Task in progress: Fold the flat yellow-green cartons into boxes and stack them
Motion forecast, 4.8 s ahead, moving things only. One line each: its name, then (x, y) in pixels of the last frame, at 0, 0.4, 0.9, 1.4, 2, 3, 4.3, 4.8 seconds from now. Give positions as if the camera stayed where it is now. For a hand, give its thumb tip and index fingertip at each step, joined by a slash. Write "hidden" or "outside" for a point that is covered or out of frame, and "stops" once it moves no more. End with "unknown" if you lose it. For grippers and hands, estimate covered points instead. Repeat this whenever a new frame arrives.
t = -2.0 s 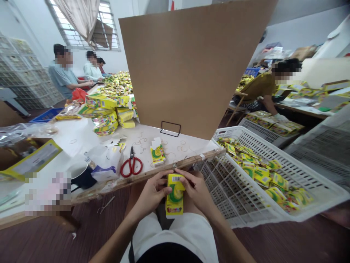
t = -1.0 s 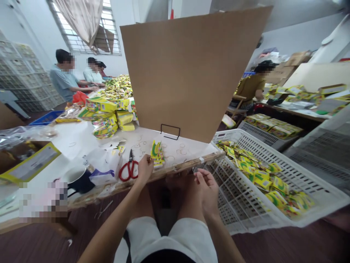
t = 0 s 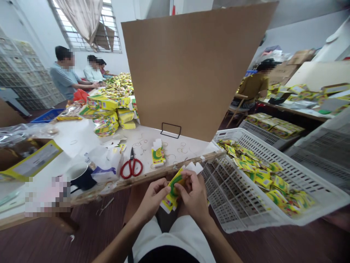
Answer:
yellow-green carton: (174, 189) (170, 193) (172, 190) (172, 192) (171, 200) (177, 197) hidden hidden
yellow-green carton: (157, 153) (157, 153) (157, 153) (157, 153) (157, 153) (157, 153) (171, 190) (169, 190)
left hand: (172, 185)/(168, 193) (172, 183)/(176, 182) (171, 185)/(161, 167) (170, 186)/(165, 171) (172, 192)/(169, 173) (176, 184)/(176, 173) (171, 187)/(173, 191) (168, 180)/(171, 176)
right hand: (178, 184)/(180, 175) (177, 183)/(181, 174) (180, 183)/(183, 173) (179, 183)/(179, 171) (182, 179)/(178, 174) (186, 178)/(184, 173) (174, 184)/(178, 174) (175, 182)/(173, 184)

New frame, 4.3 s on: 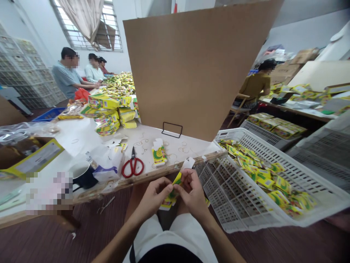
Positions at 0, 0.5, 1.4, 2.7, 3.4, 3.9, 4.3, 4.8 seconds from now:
yellow-green carton: (173, 190) (171, 189) (179, 201) (184, 191) hidden hidden hidden hidden
yellow-green carton: (159, 153) (159, 153) (159, 153) (159, 153) (174, 162) (176, 198) (174, 191) (179, 193)
left hand: (173, 186)/(174, 190) (170, 180)/(173, 175) (179, 203)/(172, 177) (179, 181)/(179, 167) (167, 165)/(168, 164) (176, 189)/(183, 193) (175, 184)/(178, 183) (177, 195)/(175, 176)
right hand: (175, 184)/(180, 174) (177, 182)/(175, 184) (186, 186)/(183, 179) (192, 174)/(192, 168) (188, 175)/(190, 163) (179, 185)/(180, 179) (180, 185)/(181, 179) (186, 187)/(184, 173)

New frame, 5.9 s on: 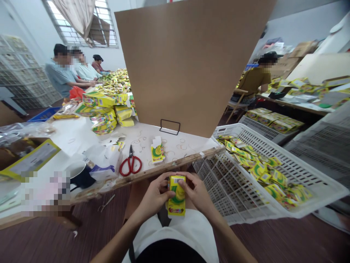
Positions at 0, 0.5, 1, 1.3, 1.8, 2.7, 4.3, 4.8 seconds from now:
yellow-green carton: (157, 150) (155, 149) (168, 155) (171, 176) (170, 182) (170, 184) (176, 195) (174, 193)
left hand: (178, 194)/(177, 177) (158, 155)/(152, 152) (163, 162)/(163, 160) (169, 183)/(171, 179) (171, 183)/(170, 185) unknown
right hand: (178, 182)/(175, 177) (203, 169)/(207, 166) (179, 173)/(181, 158) (174, 179)/(175, 162) (173, 180)/(173, 168) (175, 180)/(178, 166) unknown

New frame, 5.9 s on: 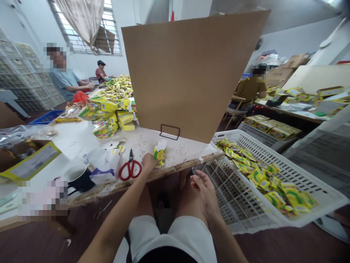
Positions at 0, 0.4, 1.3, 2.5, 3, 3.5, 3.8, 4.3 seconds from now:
yellow-green carton: (159, 153) (161, 153) (172, 190) (175, 203) (172, 195) (174, 199) (181, 197) hidden
left hand: (156, 157)/(153, 156) (159, 160)/(158, 161) (169, 178)/(174, 175) (175, 201)/(171, 183) (171, 192)/(172, 175) (175, 195)/(176, 177) (180, 189)/(179, 173) (156, 154)/(153, 153)
right hand: (195, 176)/(198, 172) (185, 177)/(187, 167) (177, 183)/(176, 182) (182, 187)/(177, 189) (177, 187)/(177, 177) unknown

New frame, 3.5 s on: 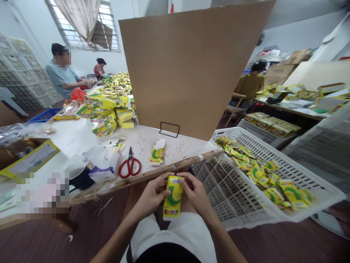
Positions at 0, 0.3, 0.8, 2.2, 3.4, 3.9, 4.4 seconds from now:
yellow-green carton: (157, 153) (157, 153) (159, 150) (176, 187) (178, 199) (176, 194) (183, 195)
left hand: (174, 192)/(175, 175) (179, 186)/(179, 171) (155, 152)/(152, 151) (175, 186)/(168, 170) (178, 200)/(175, 174) (176, 194)/(179, 175) (184, 194)/(184, 175)

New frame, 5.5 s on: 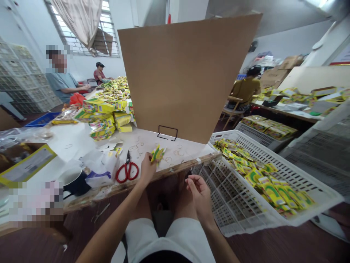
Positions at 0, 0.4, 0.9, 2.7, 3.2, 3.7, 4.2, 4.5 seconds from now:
yellow-green carton: (157, 154) (166, 182) (170, 200) (173, 202) (173, 200) (185, 188) hidden hidden
left hand: (156, 160)/(156, 158) (168, 188)/(168, 184) (173, 192)/(178, 199) (172, 203)/(172, 181) (171, 201)/(172, 179) (177, 185)/(177, 167) (153, 157)/(150, 155) (151, 156)/(151, 152)
right hand: (189, 178)/(189, 177) (173, 185)/(175, 170) (173, 186)/(176, 180) (183, 186)/(178, 181) (175, 191)/(174, 179) (194, 175)/(195, 167) (197, 176)/(196, 173) (186, 178)/(184, 173)

